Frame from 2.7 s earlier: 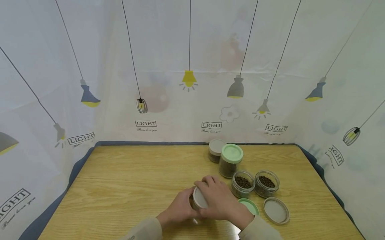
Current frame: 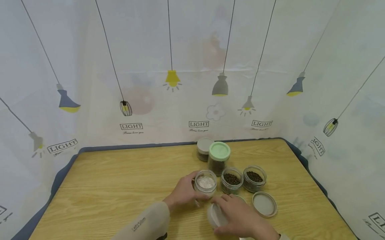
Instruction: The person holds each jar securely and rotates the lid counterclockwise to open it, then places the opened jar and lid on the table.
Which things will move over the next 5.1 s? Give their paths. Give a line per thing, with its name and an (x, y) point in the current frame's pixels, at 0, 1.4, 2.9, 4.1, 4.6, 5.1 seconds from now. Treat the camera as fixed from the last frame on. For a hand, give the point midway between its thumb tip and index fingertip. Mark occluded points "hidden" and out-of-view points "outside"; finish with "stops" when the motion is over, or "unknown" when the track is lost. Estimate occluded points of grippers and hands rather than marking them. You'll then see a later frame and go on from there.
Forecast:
left hand: (207, 180) (208, 178) (211, 181) (194, 176) (192, 162) (196, 155)
right hand: (210, 211) (209, 210) (210, 208) (220, 194) (218, 183) (216, 181)

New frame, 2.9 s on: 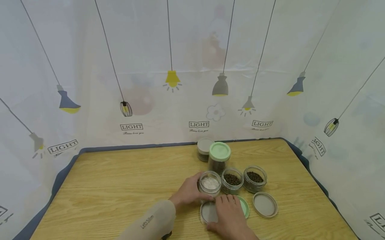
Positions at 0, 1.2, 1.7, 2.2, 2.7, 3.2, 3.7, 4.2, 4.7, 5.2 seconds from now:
short clear jar of coffee beans: (203, 155) (203, 155) (203, 155) (203, 155) (203, 155) (202, 154) (203, 155) (195, 156) (181, 166) (175, 183)
gray jar lid: (205, 145) (205, 145) (205, 145) (205, 145) (205, 145) (205, 145) (204, 146) (196, 148) (182, 157) (175, 172)
left hand: (211, 181) (194, 177) (192, 163) (196, 155) (200, 151) (202, 149) (206, 151) (197, 152) (185, 161) (178, 175)
right hand: (211, 208) (220, 194) (218, 184) (216, 181) (216, 182) (214, 180) (214, 180) (212, 180) (207, 185) (198, 198)

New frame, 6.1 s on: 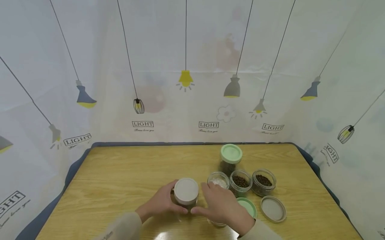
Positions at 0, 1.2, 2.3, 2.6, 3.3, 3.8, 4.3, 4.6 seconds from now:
short clear jar of coffee beans: (186, 201) (185, 206) (187, 213) (184, 208) (185, 208) (187, 211) (186, 206) (186, 207)
gray jar lid: (186, 189) (191, 197) (192, 203) (189, 198) (191, 199) (191, 202) (192, 197) (193, 198)
left hand: (189, 193) (194, 199) stops
right hand: (197, 195) (189, 194) (187, 200) (184, 191) (189, 196) stops

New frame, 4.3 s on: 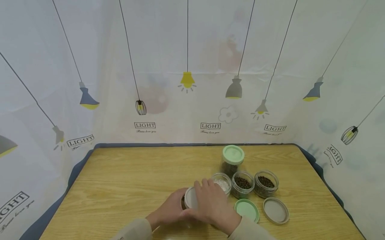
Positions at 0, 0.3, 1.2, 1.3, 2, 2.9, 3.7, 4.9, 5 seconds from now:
short clear jar of coffee beans: (188, 207) (188, 208) (188, 207) (188, 207) (190, 211) (189, 210) (191, 209) (185, 191) (185, 190)
gray jar lid: (194, 198) (195, 199) (194, 198) (195, 198) (194, 202) (194, 202) (193, 198) (211, 202) (210, 205)
left hand: (199, 198) (199, 200) (198, 198) (198, 199) (200, 199) (198, 200) (198, 201) (189, 188) (189, 187)
right hand: (191, 196) (192, 198) (188, 191) (188, 193) (187, 200) (189, 200) (191, 196) (205, 199) (205, 202)

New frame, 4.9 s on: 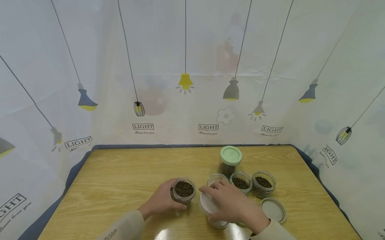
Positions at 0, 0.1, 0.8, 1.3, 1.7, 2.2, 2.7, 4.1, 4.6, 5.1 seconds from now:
short clear jar of coffee beans: (183, 192) (183, 191) (184, 186) (184, 186) (184, 186) (186, 186) (190, 187) (193, 187) stops
gray jar lid: (209, 202) (208, 205) (204, 217) (204, 220) (198, 225) (198, 221) (197, 217) stops
left hand: (187, 189) (187, 188) (187, 184) (188, 183) (187, 184) (189, 183) (192, 184) (195, 184) unknown
right hand: (203, 200) (203, 202) (201, 214) (199, 213) (193, 219) (197, 215) stops

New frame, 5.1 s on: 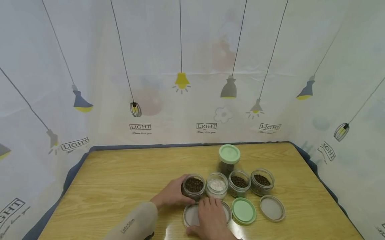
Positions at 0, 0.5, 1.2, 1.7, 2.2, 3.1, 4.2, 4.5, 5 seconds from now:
tall jar with green lid: (228, 160) (228, 160) (228, 160) (228, 160) (228, 160) (228, 160) (224, 157) (220, 151) (205, 146)
left hand: (196, 184) (193, 182) (184, 181) (183, 160) (196, 152) (204, 154) (197, 155) (194, 154) (180, 154)
right hand: (195, 212) (199, 209) (215, 196) (233, 170) (229, 154) (224, 151) (224, 151) (221, 146) (205, 140)

